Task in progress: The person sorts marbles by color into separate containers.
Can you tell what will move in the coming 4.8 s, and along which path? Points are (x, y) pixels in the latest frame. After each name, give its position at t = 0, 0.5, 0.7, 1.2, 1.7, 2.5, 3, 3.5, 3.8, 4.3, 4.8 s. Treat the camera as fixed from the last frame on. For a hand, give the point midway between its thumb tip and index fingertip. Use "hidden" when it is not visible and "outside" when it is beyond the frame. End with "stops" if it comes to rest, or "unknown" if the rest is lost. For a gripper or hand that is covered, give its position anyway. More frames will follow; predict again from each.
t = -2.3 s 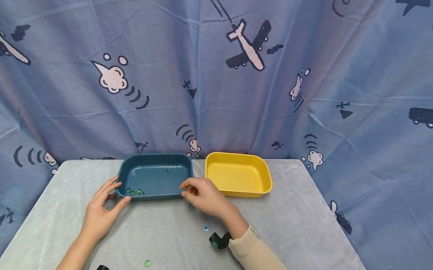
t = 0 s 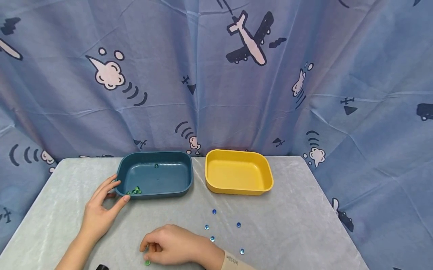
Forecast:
green glass marble: (147, 262) (147, 262) (147, 262) (147, 262) (145, 258) (146, 254) (152, 239) (164, 218) (169, 207) (179, 195) (185, 188)
right hand: (151, 254) (151, 257) (150, 259) (152, 263) (152, 260) (154, 256) (158, 242) (169, 220) (175, 209) (184, 197) (190, 190)

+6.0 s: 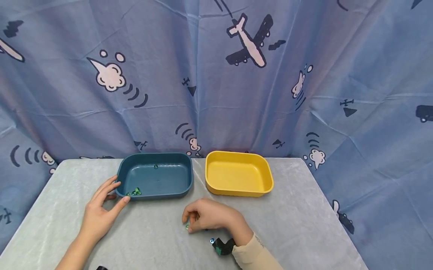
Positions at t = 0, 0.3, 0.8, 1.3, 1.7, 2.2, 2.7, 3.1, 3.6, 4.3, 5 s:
green glass marble: (187, 226) (187, 226) (187, 225) (184, 218) (184, 207) (185, 193) (188, 187) (188, 186) (168, 185) (136, 185) (136, 185)
right hand: (194, 227) (194, 229) (195, 227) (192, 219) (190, 209) (192, 195) (194, 188) (193, 187) (193, 187) (191, 191) (179, 208)

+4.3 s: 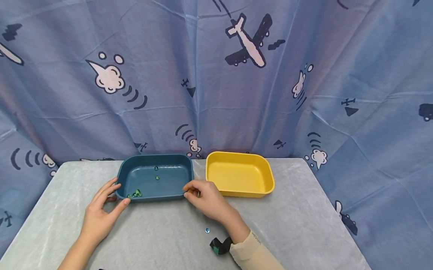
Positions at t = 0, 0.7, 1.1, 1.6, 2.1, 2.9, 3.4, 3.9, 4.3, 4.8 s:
green glass marble: hidden hidden hidden hidden hidden hidden hidden (155, 269) (158, 250) (170, 223)
right hand: (191, 192) (179, 209) (169, 236) (163, 268) outside outside outside (162, 268) (166, 250) (177, 223)

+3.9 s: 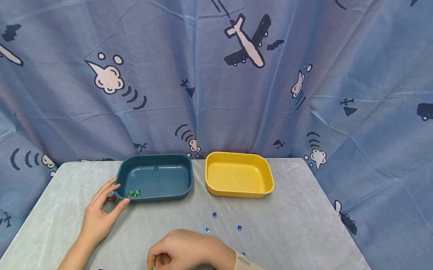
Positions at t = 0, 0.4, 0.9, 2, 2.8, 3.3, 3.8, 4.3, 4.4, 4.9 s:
green glass marble: (154, 268) (158, 250) (169, 223) (186, 190) (162, 176) stops
left hand: (133, 192) (133, 192) (133, 192) (134, 192) (134, 192) (133, 192) (130, 190) (197, 218) (210, 221) (219, 223)
right hand: (162, 268) (166, 250) (177, 223) (192, 191) (193, 190) (195, 188) (236, 175) (270, 179) (271, 179) (267, 182)

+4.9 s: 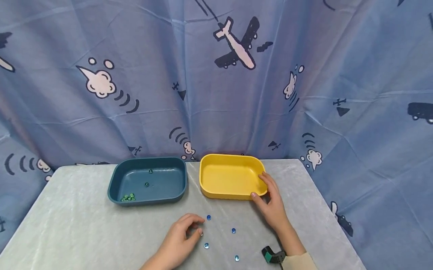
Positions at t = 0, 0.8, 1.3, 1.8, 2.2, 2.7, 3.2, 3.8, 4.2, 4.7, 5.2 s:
light blue glass marble: (202, 234) (202, 234) (201, 232) (200, 228) (204, 226) (205, 201) (206, 183) (206, 173) (205, 164) stops
left hand: (213, 225) (212, 234) (212, 234) (213, 230) (215, 227) (216, 203) (218, 185) (219, 185) (219, 186) (219, 187) (218, 201)

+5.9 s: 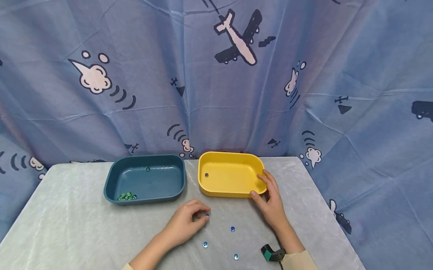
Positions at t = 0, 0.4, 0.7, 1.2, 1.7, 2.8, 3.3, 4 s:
dark blue glass marble: (207, 215) (206, 216) (207, 216) (207, 216) (207, 216) (210, 201) (213, 189) (211, 186)
left hand: (217, 214) (217, 217) (217, 217) (217, 216) (217, 216) (220, 202) (222, 190) (220, 187)

